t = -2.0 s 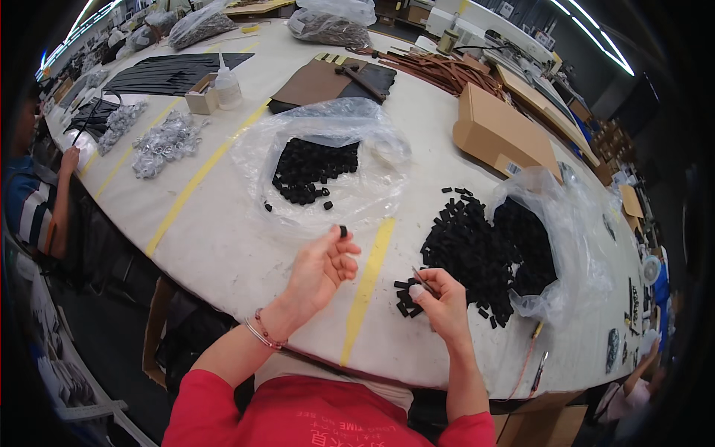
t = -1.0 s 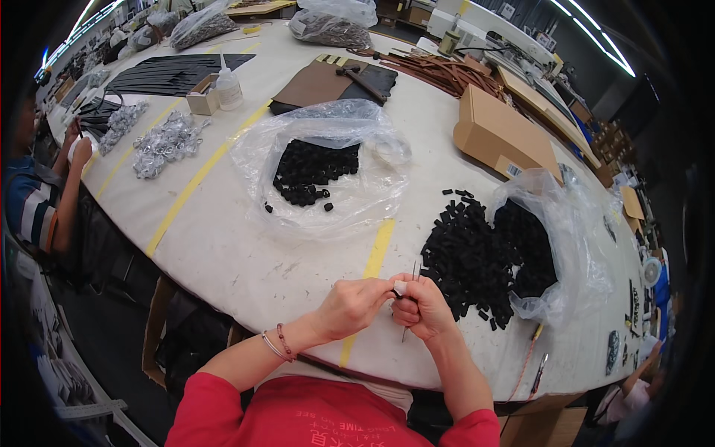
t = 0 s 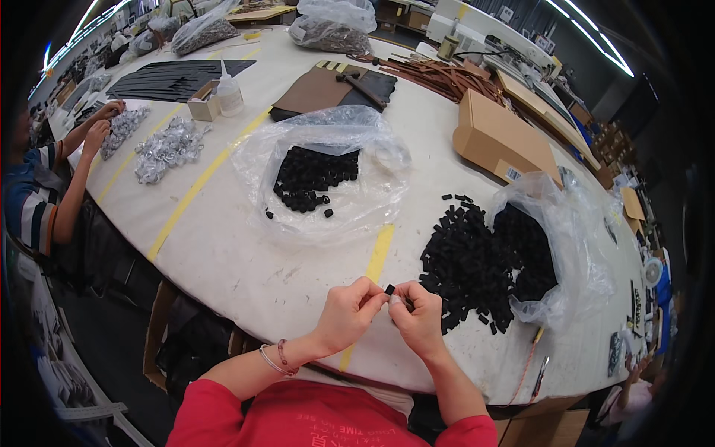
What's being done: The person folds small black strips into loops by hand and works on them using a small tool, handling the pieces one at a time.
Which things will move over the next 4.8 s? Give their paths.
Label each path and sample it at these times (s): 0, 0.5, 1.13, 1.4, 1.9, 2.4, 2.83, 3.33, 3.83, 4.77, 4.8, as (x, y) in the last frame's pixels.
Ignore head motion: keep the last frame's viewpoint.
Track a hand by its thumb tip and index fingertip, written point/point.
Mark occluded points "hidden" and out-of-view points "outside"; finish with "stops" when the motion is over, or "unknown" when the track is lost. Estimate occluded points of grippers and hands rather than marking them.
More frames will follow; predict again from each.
small thin metal tool: (407, 302) (389, 316) (409, 302) (402, 309) (399, 298) (388, 301) (379, 298) (377, 309) (376, 297) (421, 290) (414, 291)
small black strip loop: (390, 289) (385, 308) (388, 307) (386, 317) (378, 306) (377, 302) (367, 294) (366, 301) (367, 292) hidden hidden
left hand: (381, 294)/(379, 301) (383, 294)/(381, 300) (383, 311)/(383, 308) (379, 316)/(379, 316) (373, 307)/(370, 303) (375, 302)/(373, 299) (363, 292)/(372, 288) (357, 300)/(372, 299) (361, 298)/(372, 295) (320, 215)/(336, 223) (325, 224)/(341, 231)
right hand: (394, 298)/(395, 297) (387, 305)/(392, 303) (392, 294)/(390, 295) (392, 313)/(392, 309) (382, 311)/(385, 307) (382, 297)/(385, 289) (382, 304)/(377, 305) (379, 311)/(372, 316) (380, 301)/(380, 300) (419, 296)/(420, 282) (416, 298)/(415, 286)

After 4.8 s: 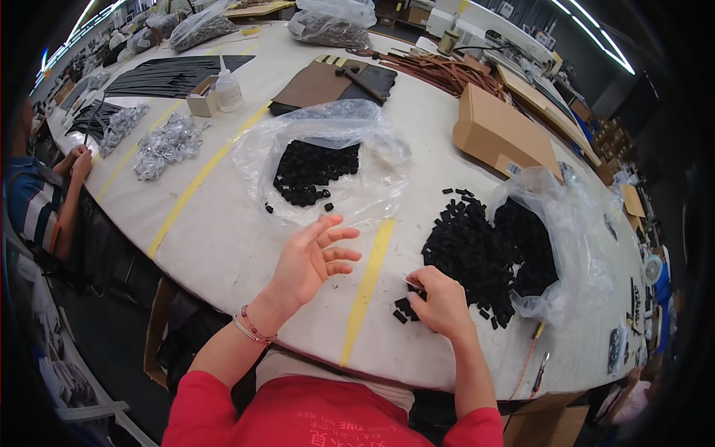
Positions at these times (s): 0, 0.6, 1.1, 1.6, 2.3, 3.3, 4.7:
small thin metal tool: (414, 285) (404, 280) (411, 292) (407, 293) (393, 305) (412, 278) (395, 278)
small black strip loop: hidden (382, 289) (388, 291) (385, 287) (389, 295) (396, 294) (384, 274)
left hand: (325, 218)/(342, 225) (383, 292)/(387, 291) (377, 288)/(380, 299) (377, 288)/(378, 298) (385, 283)/(384, 291) (388, 292)/(389, 292) (378, 275)/(388, 270)
right hand: (417, 293)/(416, 280) (392, 298)/(392, 280) (389, 298)/(389, 286) (391, 295)/(392, 295) (395, 294)/(399, 290) (403, 291)/(396, 284) (399, 283)/(399, 286)

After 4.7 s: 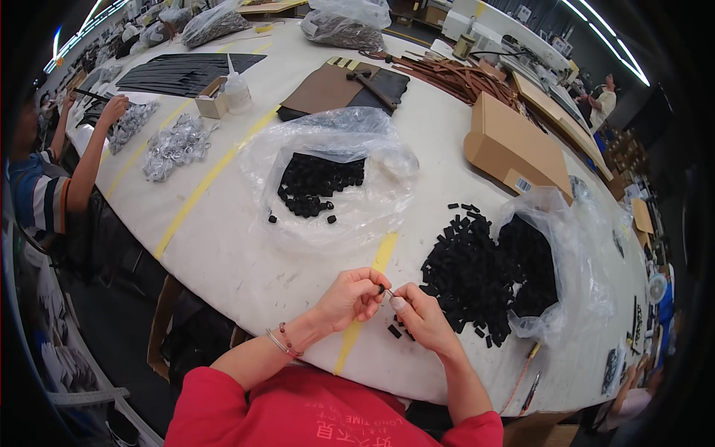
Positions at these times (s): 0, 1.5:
small thin metal tool: (392, 294) (401, 277)
small black strip loop: (381, 289) (393, 266)
left hand: (375, 289)/(385, 285) (376, 273)/(381, 276)
right hand: (395, 299)/(396, 301) (399, 281)/(398, 275)

